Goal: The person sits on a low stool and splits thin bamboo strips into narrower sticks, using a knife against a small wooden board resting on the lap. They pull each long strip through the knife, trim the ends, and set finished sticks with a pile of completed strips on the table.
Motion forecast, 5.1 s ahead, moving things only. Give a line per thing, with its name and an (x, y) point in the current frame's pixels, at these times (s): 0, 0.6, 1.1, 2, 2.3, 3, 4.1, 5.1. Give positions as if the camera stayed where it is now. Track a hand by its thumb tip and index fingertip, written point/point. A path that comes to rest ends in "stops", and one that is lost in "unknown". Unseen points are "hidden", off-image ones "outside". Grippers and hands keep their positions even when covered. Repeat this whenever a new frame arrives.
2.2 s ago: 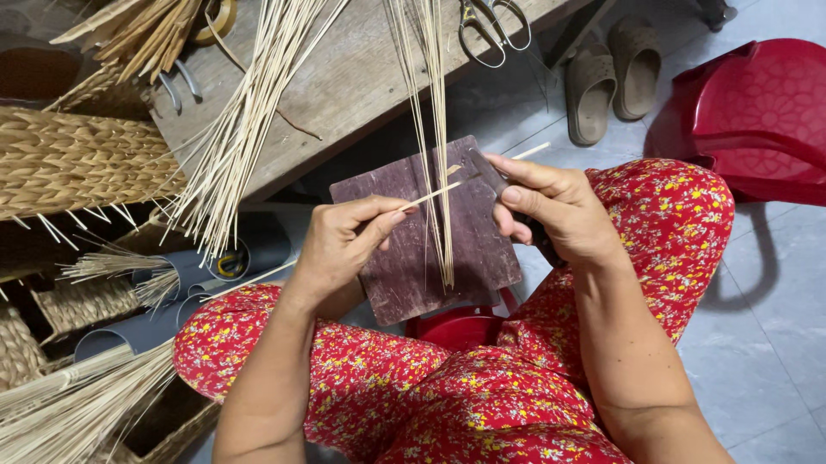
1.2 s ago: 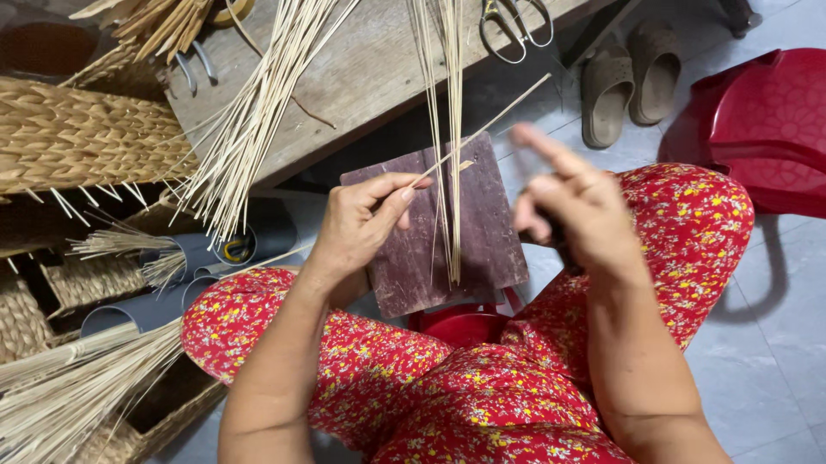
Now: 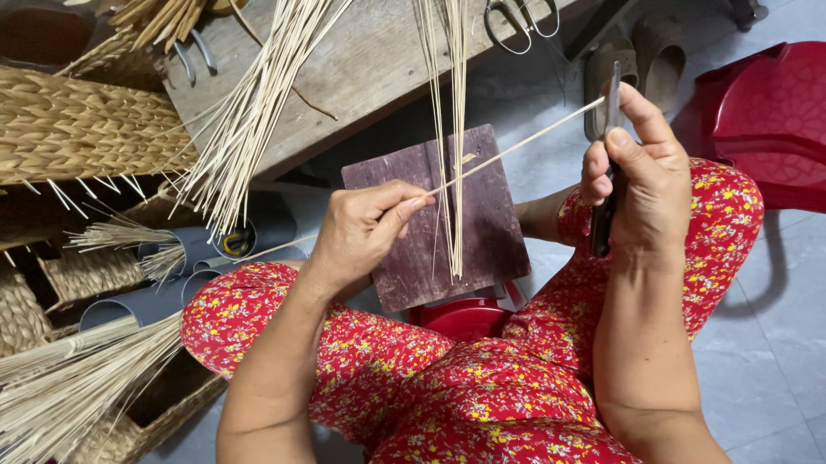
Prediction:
black-handled knife: (608, 161) (495, 209) (492, 210) (568, 178) (673, 152) (531, 197) (564, 171) (463, 204)
thin bamboo strip: (419, 197) (436, 184) (439, 174) (426, 199) (400, 178) (423, 177) (479, 131) (345, 47)
left hand: (419, 201)/(428, 197) (426, 191)/(435, 182) (430, 183)/(434, 173) (415, 205)/(420, 208) (384, 195)/(390, 196) (412, 188)/(419, 189) (357, 135)/(355, 138) (349, 147)/(358, 139)
right hand: (616, 134)/(618, 92) (496, 192)/(480, 153) (482, 192)/(464, 159) (572, 149)/(564, 118) (679, 116)/(682, 78) (531, 181)/(517, 135) (561, 151)/(558, 106) (457, 193)/(431, 169)

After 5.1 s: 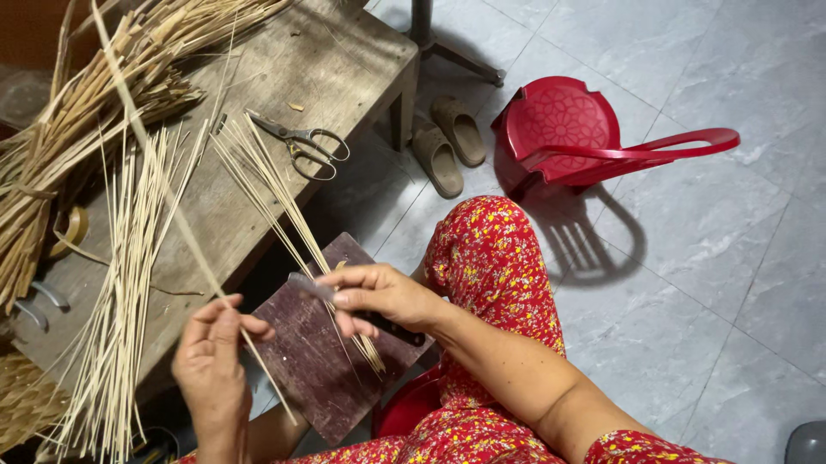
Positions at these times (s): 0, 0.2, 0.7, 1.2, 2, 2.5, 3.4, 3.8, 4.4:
black-handled knife: (351, 307) (349, 316) (342, 323) (379, 294) (422, 242) (412, 252) (451, 226) (424, 245) (400, 264)
thin bamboo strip: (187, 235) (293, 133) (354, 142) (392, 180) (383, 225) (361, 256) (318, 287) (312, 310) (294, 332)
left hand: (227, 311)/(235, 299) (272, 311)/(280, 302) (301, 315)/(306, 310) (319, 311)/(325, 310) (282, 344)/(289, 342) (295, 333)/(307, 333) (251, 356)/(264, 354) (275, 347)/(285, 336) (306, 315)/(317, 308)
right hand: (339, 302)/(310, 293) (335, 308)/(303, 284) (329, 312)/(304, 296) (367, 283)/(346, 268) (411, 225)/(395, 206) (401, 236)/(386, 216) (447, 204)/(424, 168) (413, 229)/(395, 195) (391, 251)/(372, 210)

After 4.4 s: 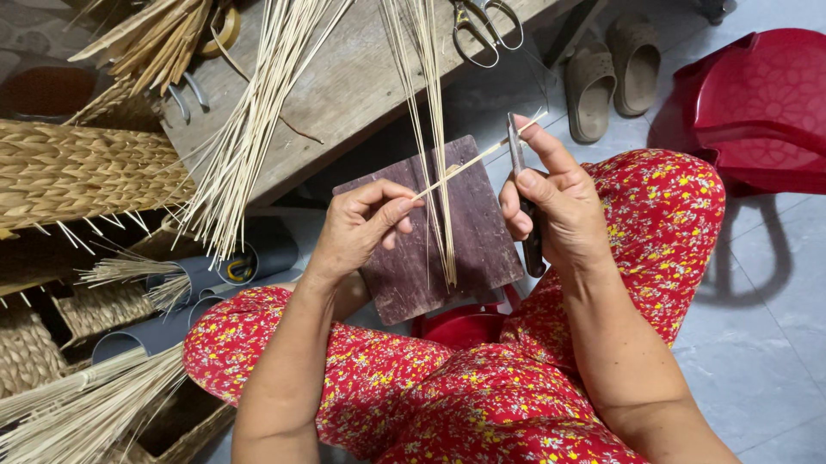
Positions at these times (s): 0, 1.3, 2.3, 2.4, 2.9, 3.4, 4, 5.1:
black-handled knife: (523, 191) (525, 192) (537, 180) (538, 179) (549, 173) (533, 176) (520, 193) (503, 189)
thin bamboo strip: (387, 214) (430, 183) (411, 127) (415, 123) (416, 141) stops
left hand: (405, 203)/(417, 200) (435, 174)/(444, 170) (411, 123)/(413, 123) (415, 122)/(412, 118) unknown
right hand: (524, 172)/(518, 120) (518, 175)/(522, 125) (538, 160)/(526, 127) (538, 157)/(526, 127) (550, 150)/(538, 126) (534, 153)/(525, 131) (515, 167)/(504, 149) (495, 163)/(480, 145)

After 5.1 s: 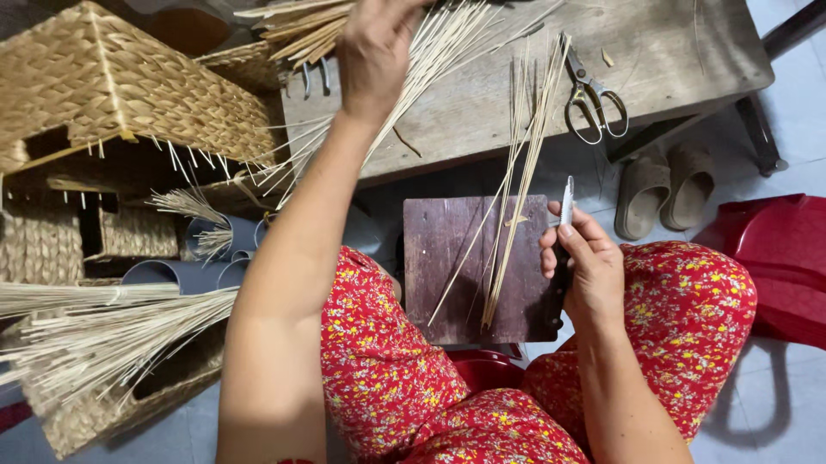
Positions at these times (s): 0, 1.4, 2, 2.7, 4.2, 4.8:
black-handled knife: (563, 251) (677, 270) (535, 276) (650, 272) (629, 261) (534, 273)
thin bamboo strip: (394, 71) (521, 222) (541, 235) (478, 232) (475, 245) (508, 230)
left hand: (416, 11)/(426, 3) (496, 228)/(494, 223) (509, 238)/(510, 230) (477, 233)/(474, 226) (483, 246)/(481, 239) (491, 234)/(490, 229)
right hand: (565, 226)/(553, 206) (692, 235)/(695, 202) (540, 263)/(533, 229) (672, 238)/(673, 211) (644, 242)/(638, 217) (542, 265)/(536, 222)

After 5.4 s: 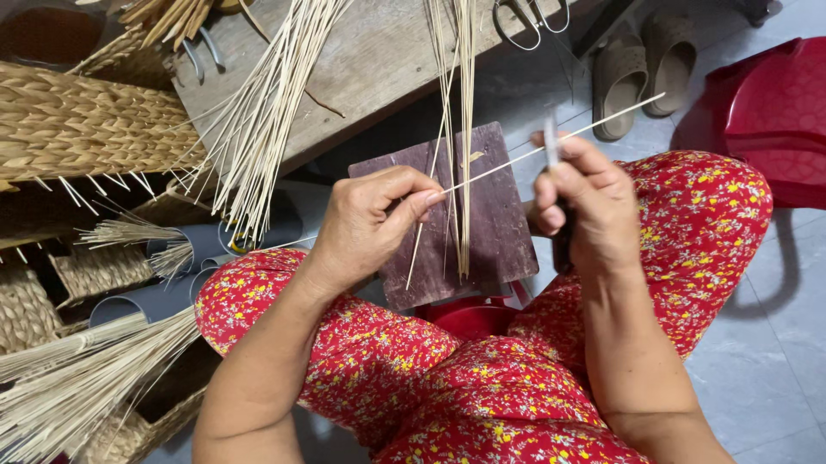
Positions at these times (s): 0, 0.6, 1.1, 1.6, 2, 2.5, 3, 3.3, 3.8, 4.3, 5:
black-handled knife: (556, 191) (526, 220) (531, 191) (554, 183) (520, 203) (532, 202) (547, 198) (506, 210) (559, 189) (623, 172) (493, 219)
thin bamboo strip: (441, 192) (456, 162) (436, 183) (391, 167) (473, 129) (498, 80) (561, 40) (636, 83) (599, 127) (544, 153) (605, 102)
left hand: (433, 196)/(435, 192) (429, 178)/(430, 173) (433, 185)/(430, 181) (431, 168)/(427, 160) (461, 151)/(462, 147) (488, 143)/(480, 121) (468, 156)/(479, 140) (470, 188)/(472, 180) (430, 204)/(434, 203) (374, 215)/(381, 212) (422, 199)/(432, 203)
right hand: (559, 166)/(544, 141) (522, 189)/(515, 144) (534, 168)/(521, 147) (557, 181)/(559, 124) (513, 193)/(501, 182) (522, 180)/(505, 179) (539, 180)/(523, 144) (504, 196)/(490, 165) (556, 169)/(539, 144) (637, 146)/(625, 117) (492, 210)/(476, 165)

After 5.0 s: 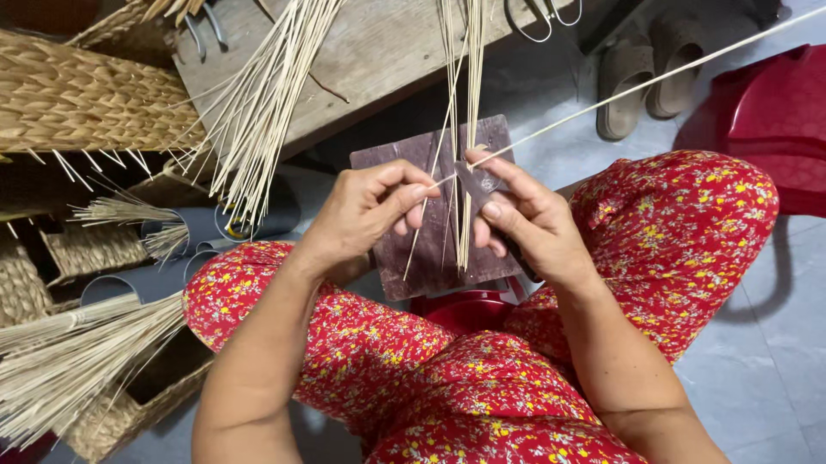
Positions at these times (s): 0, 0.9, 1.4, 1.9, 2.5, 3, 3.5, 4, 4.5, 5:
black-handled knife: (494, 213) (516, 201) (556, 195) (525, 195) (526, 197) (544, 194) (567, 184) (582, 178) (556, 186) (536, 192)
thin bamboo strip: (613, 98) (558, 133) (535, 152) (509, 166) (489, 177) (471, 188) (467, 189) (465, 192) (477, 186) (474, 184)
left hand: (424, 189)/(434, 194) (435, 207)/(440, 208) (403, 216)/(407, 220) (436, 195)/(446, 191) (420, 204)/(421, 203) (414, 211)/(414, 207) (410, 213)/(410, 209) (409, 216)/(409, 211) (469, 208)/(479, 171) (490, 180)/(503, 168)
right hand: (494, 203)/(480, 158) (509, 192)/(494, 164) (552, 167)/(538, 142) (525, 179)/(514, 148) (527, 183)/(510, 160) (545, 174)/(530, 150) (570, 163)/(555, 138) (586, 156)/(573, 128) (561, 171)/(550, 142) (533, 185)/(591, 122)

